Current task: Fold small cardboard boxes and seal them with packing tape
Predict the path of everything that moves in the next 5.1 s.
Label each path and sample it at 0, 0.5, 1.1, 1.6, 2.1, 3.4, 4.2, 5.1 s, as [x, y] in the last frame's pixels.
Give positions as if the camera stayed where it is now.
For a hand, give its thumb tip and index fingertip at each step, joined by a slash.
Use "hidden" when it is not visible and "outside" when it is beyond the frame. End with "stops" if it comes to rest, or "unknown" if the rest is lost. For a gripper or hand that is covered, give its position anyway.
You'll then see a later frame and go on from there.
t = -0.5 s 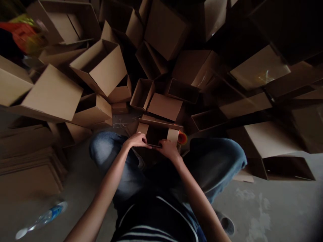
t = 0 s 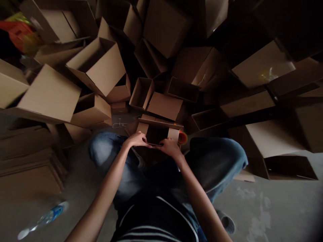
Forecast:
left hand: [152, 147]/[146, 145] [153, 143]/[147, 141] [153, 128]/[151, 133] [160, 131]/[156, 135] [158, 131]/[155, 135] [160, 128]/[157, 132] stops
right hand: [152, 145]/[159, 147] [152, 144]/[158, 145] [154, 137]/[159, 137] [162, 130]/[162, 133] [160, 130]/[161, 133] [165, 128]/[164, 130] unknown

